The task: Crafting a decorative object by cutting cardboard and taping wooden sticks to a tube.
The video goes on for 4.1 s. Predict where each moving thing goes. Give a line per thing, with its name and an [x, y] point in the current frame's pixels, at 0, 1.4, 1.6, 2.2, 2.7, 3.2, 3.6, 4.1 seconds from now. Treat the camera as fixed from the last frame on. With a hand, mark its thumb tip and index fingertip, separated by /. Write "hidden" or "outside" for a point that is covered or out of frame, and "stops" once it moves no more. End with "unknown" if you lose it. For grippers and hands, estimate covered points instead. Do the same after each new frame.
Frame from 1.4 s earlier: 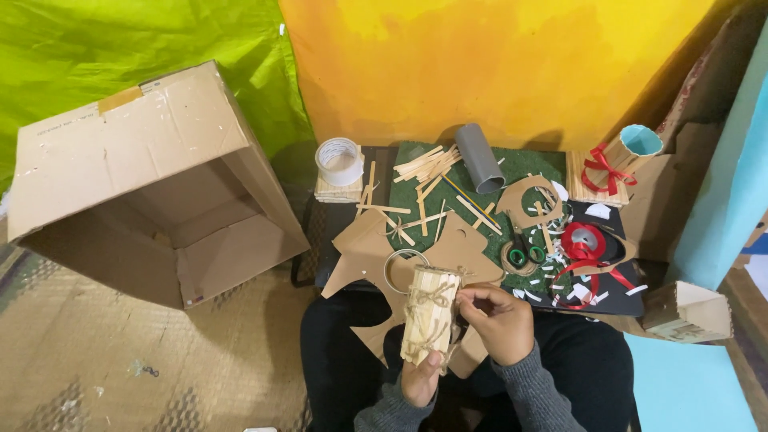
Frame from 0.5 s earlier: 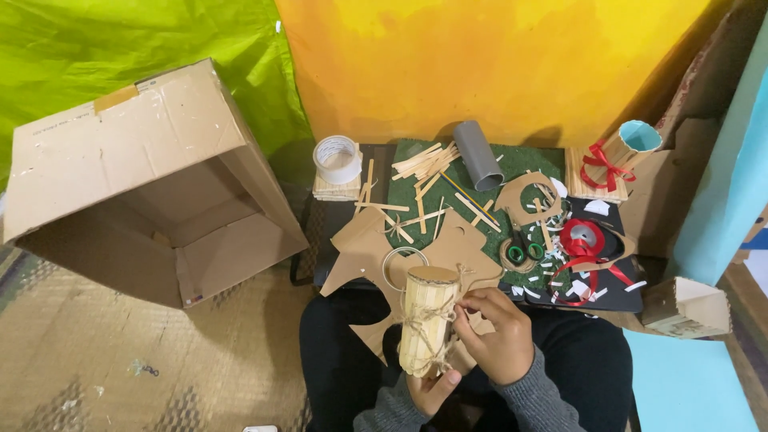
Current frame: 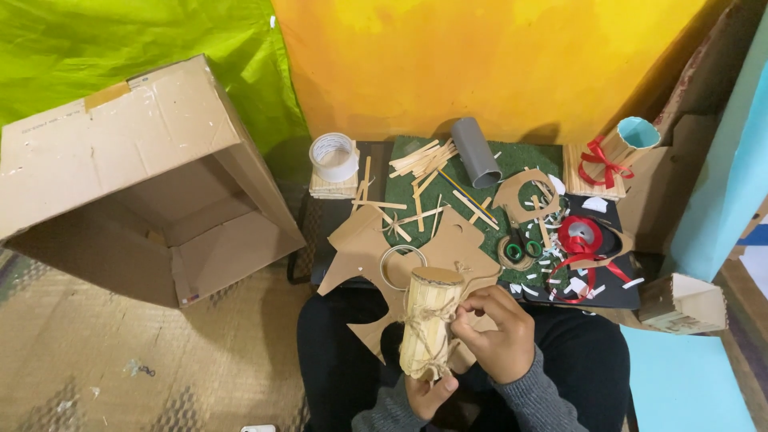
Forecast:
tube covered in wooden sticks: [430, 322] [386, 327] [396, 323] [427, 315] [422, 308] [426, 314] stops
left hand: [451, 379]/[442, 335] [360, 349]/[381, 318] [375, 342]/[394, 315] [407, 297]/[428, 299] [395, 286]/[414, 288] [400, 295]/[424, 294] [404, 308]/[422, 301] [397, 304]/[421, 300]
right hand: [461, 319]/[465, 311] [463, 279]/[470, 277] [460, 285]/[461, 278] [459, 317]/[458, 272] [476, 327]/[468, 289] [469, 319]/[469, 291] [470, 317]/[473, 301] [463, 324]/[464, 301]

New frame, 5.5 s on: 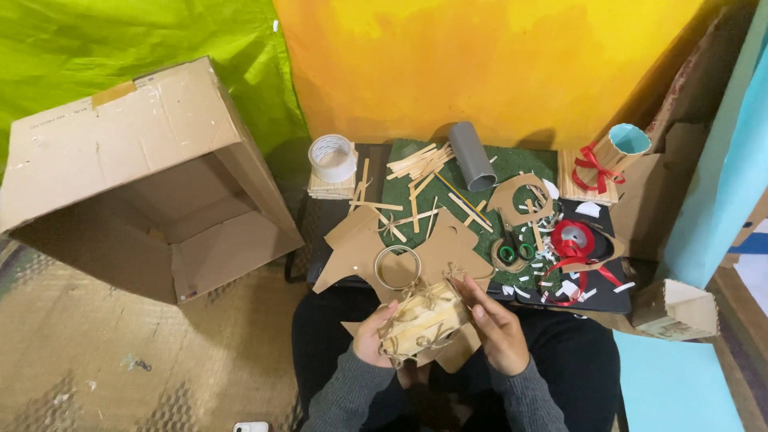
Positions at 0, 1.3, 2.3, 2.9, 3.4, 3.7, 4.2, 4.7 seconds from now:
tube covered in wooden sticks: [425, 320] [431, 329] [434, 329] [436, 329] [431, 326] [431, 327] [446, 332] [443, 333]
left hand: [393, 308]/[417, 305] [403, 311]/[418, 309] [403, 309]/[424, 309] [411, 314]/[429, 310] [400, 309]/[431, 311] [399, 307]/[432, 310] [408, 329]/[438, 323] [406, 322]/[437, 322]
right hand: [473, 310]/[465, 279] [473, 319]/[462, 279] [503, 304]/[458, 283] [474, 306]/[462, 285] [478, 318]/[464, 291] [476, 313]/[466, 292] [493, 308]/[477, 274] [483, 305]/[468, 283]

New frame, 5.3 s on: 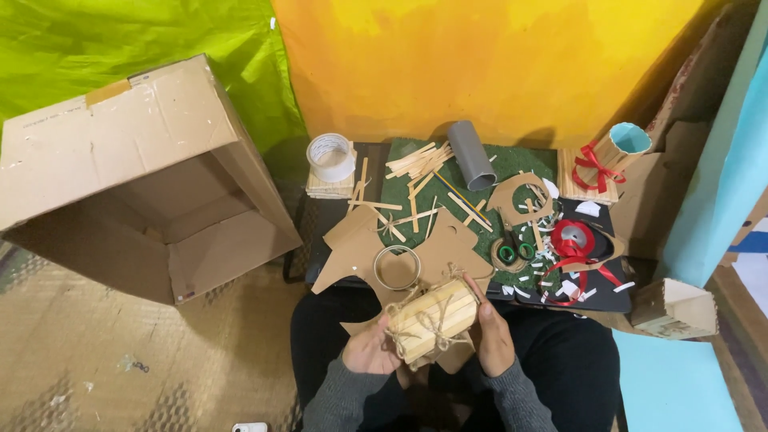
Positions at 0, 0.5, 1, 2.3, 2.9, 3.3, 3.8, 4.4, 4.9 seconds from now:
tube covered in wooden sticks: [433, 319] [429, 321] [430, 325] [430, 348] [416, 347] [402, 352] [377, 324] [405, 332] [449, 240]
small twine bow: [452, 269] [452, 269] [452, 269] [452, 269] [452, 269] [452, 269] [448, 273] [459, 288] [491, 292]
left hand: [386, 320]/[409, 308] [395, 327]/[415, 319] [403, 352]/[426, 322] [425, 407]/[434, 340] [418, 389]/[430, 342] [403, 386]/[413, 352] [382, 359]/[379, 316] [398, 345]/[409, 325] [462, 268]/[434, 249]
right hand: [485, 303]/[468, 278] [468, 308]/[463, 281] [476, 307]/[464, 280] [489, 334]/[459, 302] [442, 330]/[436, 295] [435, 336]/[424, 306] [450, 277]/[457, 267] [457, 281]/[461, 276] [503, 292]/[508, 282]

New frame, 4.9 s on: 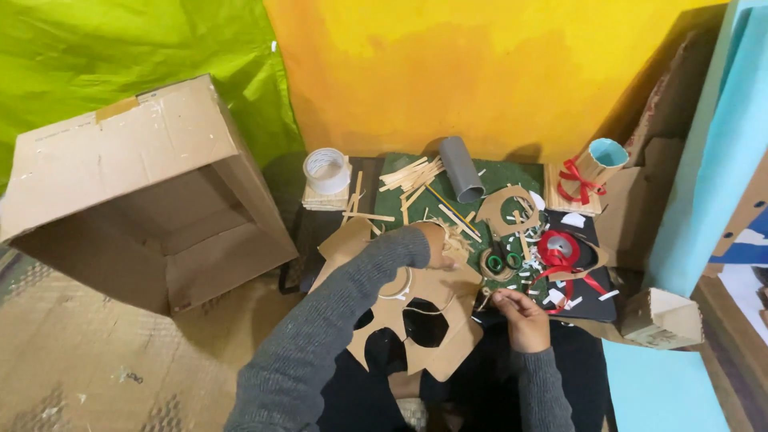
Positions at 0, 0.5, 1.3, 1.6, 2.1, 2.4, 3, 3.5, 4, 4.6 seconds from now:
tube covered in wooden sticks: [444, 246] [440, 266] [439, 243] stops
small twine bow: [485, 296] [432, 290] [474, 300] [445, 314] [435, 321] [432, 321] [441, 326] [446, 325] [447, 322] [442, 306]
left hand: [456, 272]/[430, 255] [465, 280]/[445, 256] [422, 253]/[424, 242] [441, 326]/[442, 310] [437, 330]/[434, 320] [432, 328]/[429, 320] [438, 340]/[438, 335] [441, 337]/[442, 330] [445, 332]/[445, 327] [432, 323]/[428, 308]
right hand: [496, 296]/[501, 287] [435, 298]/[435, 291] [470, 298]/[474, 295] [450, 328]/[447, 323] [445, 330]/[441, 325] [440, 327]/[438, 327] [444, 332]/[441, 333] [454, 327]/[446, 321] [454, 326]/[449, 325] [456, 315]/[456, 311]

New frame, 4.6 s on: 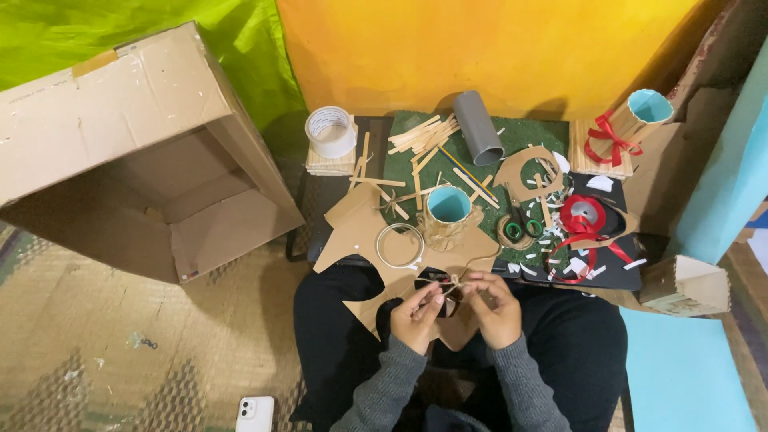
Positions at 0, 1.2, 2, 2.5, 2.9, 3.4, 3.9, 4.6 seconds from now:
small twine bow: [451, 284] [439, 233] [438, 230] [434, 231] stops
left hand: [440, 302]/[436, 286] [438, 226]/[435, 226] [429, 230]/[433, 226] [428, 231]/[426, 224] [434, 230]/[431, 228] [426, 229]/[421, 227] [430, 236]/[430, 239] [430, 241]/[424, 235]
right hand: [466, 293]/[466, 289] [445, 238]/[470, 223] [453, 236]/[451, 215] [445, 229]/[455, 215] [445, 232]/[455, 215] [445, 236]/[455, 215] [444, 235]/[456, 215] [447, 241]/[450, 206]

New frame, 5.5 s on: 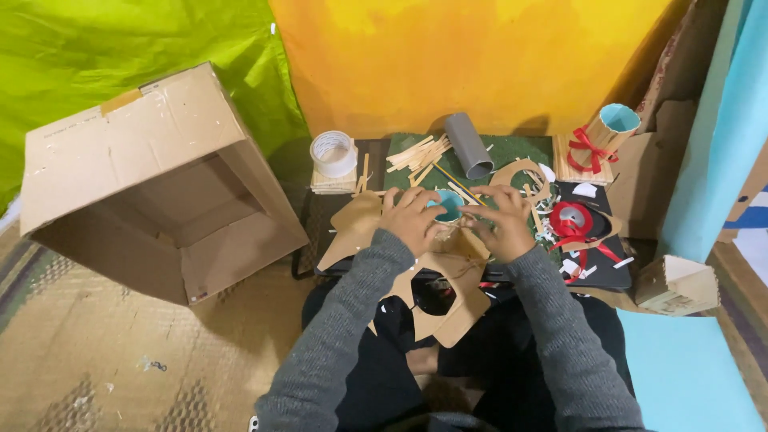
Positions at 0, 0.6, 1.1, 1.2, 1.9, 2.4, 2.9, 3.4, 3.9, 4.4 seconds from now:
tube covered in wooden sticks: [445, 218] [447, 217] [449, 213] [450, 215] [450, 212] [462, 237] [464, 233] [429, 217] [424, 221] [438, 209]
small twine bow: hidden hidden hidden hidden hidden hidden hidden [458, 271] [458, 268] [471, 258]
left hand: [445, 224]/[442, 210] [456, 228]/[450, 215] [424, 210]/[435, 206] [419, 212]/[433, 209] [436, 223]/[441, 217] [435, 244]/[433, 229] [457, 250]/[456, 197] [414, 210]/[414, 201] [418, 201]/[404, 192] [440, 201]/[417, 180]
right hand: [463, 222]/[458, 210] [484, 221]/[482, 200] [476, 249]/[479, 236] [470, 256]/[471, 239] [479, 249]/[479, 240] [485, 272]/[477, 226] [465, 271]/[485, 224] [488, 256]/[487, 240] [469, 273]/[468, 259] [476, 264]/[472, 253]

